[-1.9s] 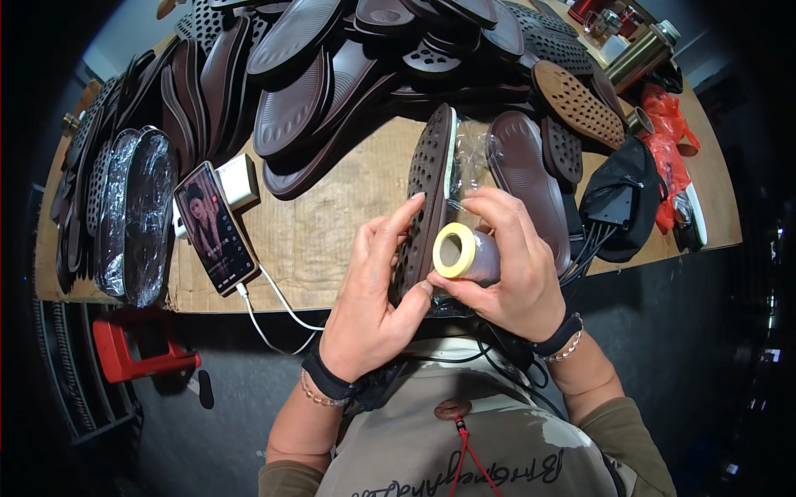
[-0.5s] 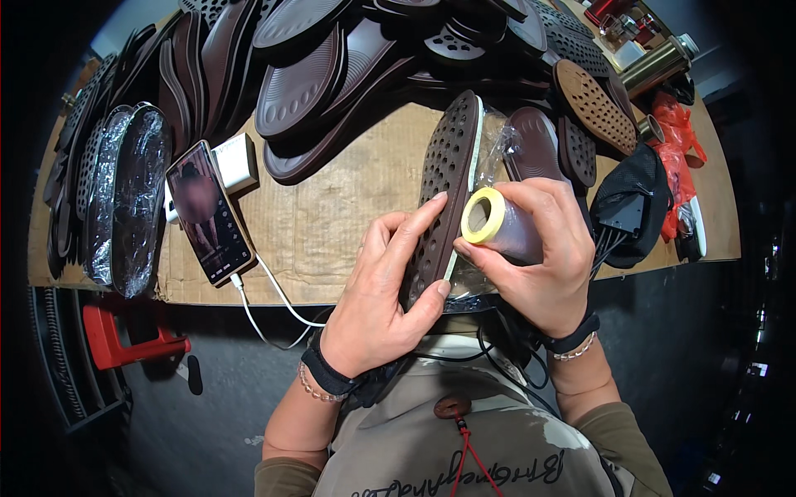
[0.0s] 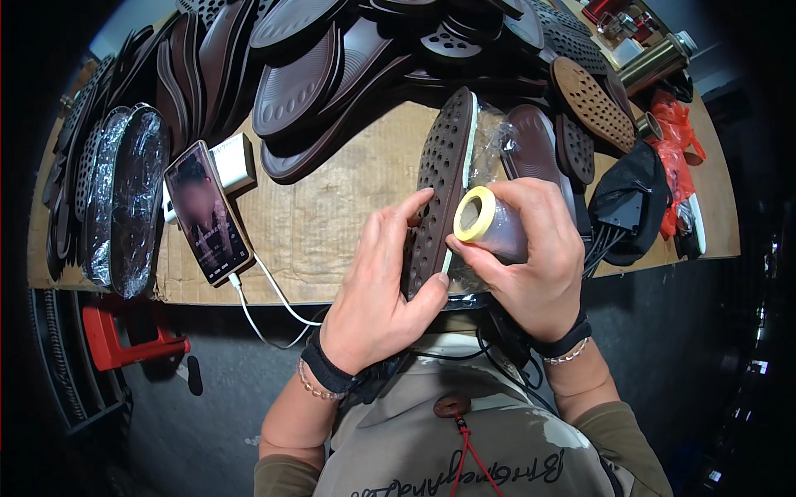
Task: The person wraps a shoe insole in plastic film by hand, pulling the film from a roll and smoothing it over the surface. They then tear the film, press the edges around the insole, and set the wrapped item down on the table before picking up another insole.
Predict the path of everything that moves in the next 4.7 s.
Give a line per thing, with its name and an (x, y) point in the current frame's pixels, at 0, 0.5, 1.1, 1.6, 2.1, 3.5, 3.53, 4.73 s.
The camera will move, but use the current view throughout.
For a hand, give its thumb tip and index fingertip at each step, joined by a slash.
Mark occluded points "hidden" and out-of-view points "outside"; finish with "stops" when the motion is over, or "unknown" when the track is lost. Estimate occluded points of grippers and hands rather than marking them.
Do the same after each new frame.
plastic film roll with yellow core: (491, 222) (495, 233) (505, 193) (501, 193) (496, 196) (500, 159) (500, 158) (503, 172)
left hand: (437, 275)/(428, 192) (445, 253)/(421, 196) (443, 252)/(425, 192) (442, 250)/(423, 192) (452, 217)/(415, 198) (436, 221)/(411, 164) (436, 216)/(412, 147) (445, 200)/(446, 119)
right hand: (463, 241)/(493, 188) (469, 259)/(484, 194) (472, 214)/(507, 165) (469, 212)/(504, 164) (467, 211)/(496, 161) (470, 179)/(503, 130) (469, 179)/(502, 130) (475, 195)/(484, 133)

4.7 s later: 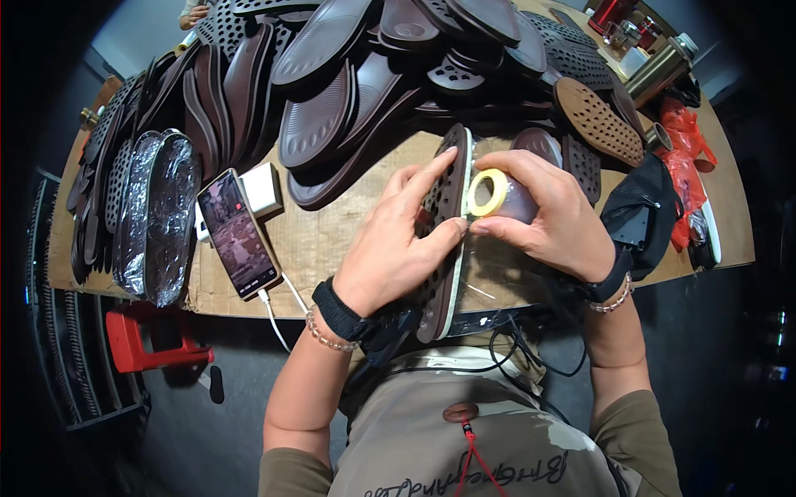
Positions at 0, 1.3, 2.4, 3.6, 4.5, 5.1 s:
plastic film roll with yellow core: (502, 199) (498, 174) (494, 173) (477, 138) (637, 130) (621, 163)
left hand: (452, 226)/(451, 151) (454, 230)/(446, 155) (456, 198)/(462, 138) (443, 183)/(444, 135) (447, 190)/(445, 137) (441, 206)/(439, 135)
right hand: (478, 222)/(484, 164) (471, 192)/(487, 142) (471, 191)/(481, 136) (451, 140)/(485, 120) (632, 129)/(645, 118) (469, 145)/(478, 161)

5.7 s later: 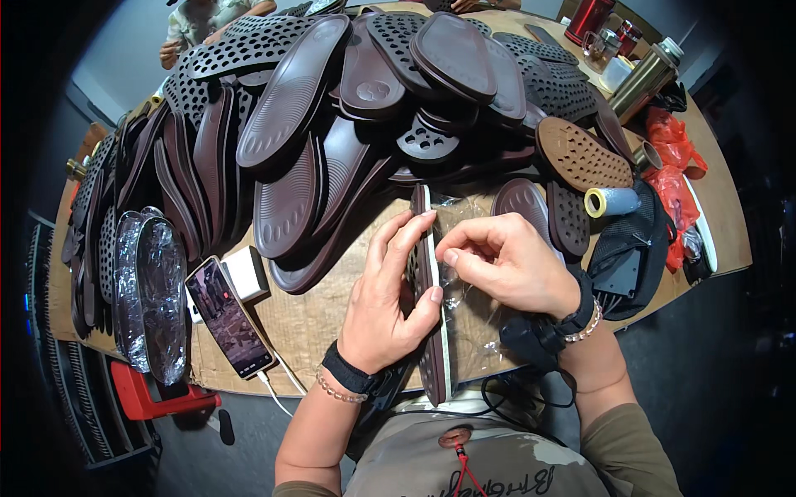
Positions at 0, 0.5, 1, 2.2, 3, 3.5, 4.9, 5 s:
brown perforated insole: (430, 292) (428, 290) (427, 291) (424, 294) (421, 296) (424, 304) (464, 349) (464, 349)
left hand: (435, 293)/(424, 214) (436, 294)/(424, 213) (438, 297)/(426, 214) (438, 293)/(426, 212) (441, 293)/(430, 212) (443, 274)/(432, 216) (547, 339)/(558, 307) (602, 360)/(600, 352)
right hand: (445, 260)/(441, 263) (440, 262)/(442, 266) (448, 268)/(451, 263) (446, 283)/(453, 273) (445, 267)/(454, 259) (449, 258)/(454, 256) (549, 128)/(516, 115) (663, 92)/outside

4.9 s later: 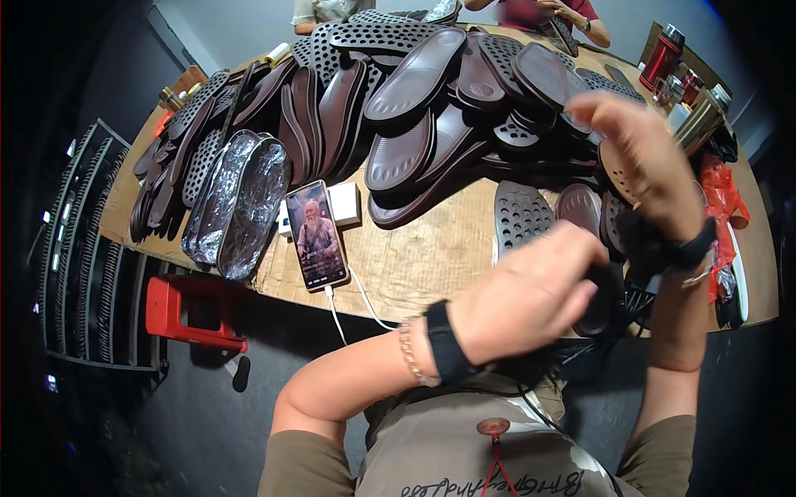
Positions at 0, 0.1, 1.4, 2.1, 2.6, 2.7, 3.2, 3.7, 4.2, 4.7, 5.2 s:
brown perforated insole: (522, 230) (522, 230) (522, 230) (522, 230) (533, 265) (534, 265) (516, 233) (498, 236) (484, 257) stops
left hand: (593, 293)/(604, 263) (635, 333)/(634, 328) (621, 276)/(625, 279) (618, 322)/(625, 323) (531, 210)/(513, 182) (523, 208)/(498, 182) (470, 184)/(467, 164) (422, 230)/(421, 200) (388, 223)/(398, 194) (449, 261)/(453, 237) (455, 263)/(440, 244)
right hand: (600, 115)/(586, 116) (660, 91)/(651, 37) (410, 88)/(433, 75) (408, 111)/(427, 99) (553, 320)/(572, 325) (531, 333)/(551, 341) (529, 321)/(554, 308) (540, 302)/(564, 285) (536, 318)/(542, 305) (511, 319)/(518, 296) (504, 322)/(502, 284)

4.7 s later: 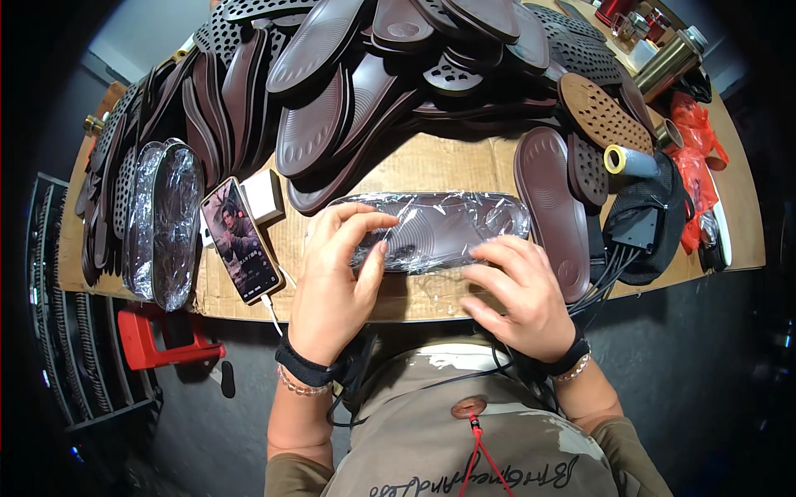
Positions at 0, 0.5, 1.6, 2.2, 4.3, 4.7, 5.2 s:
brown perforated insole: (429, 231) (425, 231) (422, 234) (428, 244) (433, 260) stops
left hand: (383, 246)/(383, 217) (393, 243)/(371, 225) (405, 283)/(395, 190) (411, 286)/(384, 202) (411, 268)/(383, 250) (407, 249)/(393, 245) (404, 201)/(387, 199)
right hand: (469, 299)/(472, 273) (462, 302)/(452, 262) (449, 237)/(457, 235) (459, 208)/(462, 209) (463, 284)/(466, 277) (457, 287)/(455, 279) (414, 296)/(428, 263)

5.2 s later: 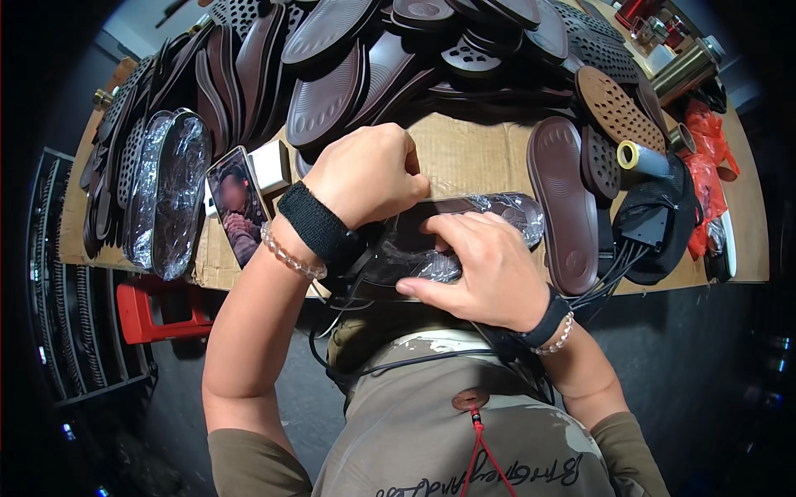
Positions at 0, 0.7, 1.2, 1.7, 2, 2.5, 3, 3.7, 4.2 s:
left hand: (413, 178)/(396, 176) (410, 161)/(399, 154) (360, 212)/(347, 219) (394, 242)/(375, 223) (388, 254)/(377, 229) (402, 256)/(403, 211) (341, 221)/(384, 191) (347, 180)/(357, 174) (350, 176)/(355, 171)
right hand: (418, 275)/(435, 243) (413, 271)/(419, 256) (418, 265)/(419, 258) (402, 236)/(391, 196) (410, 184)/(395, 156) (426, 245)/(405, 157) (429, 247)/(419, 174) (429, 274)/(436, 268) (421, 259)/(436, 251)

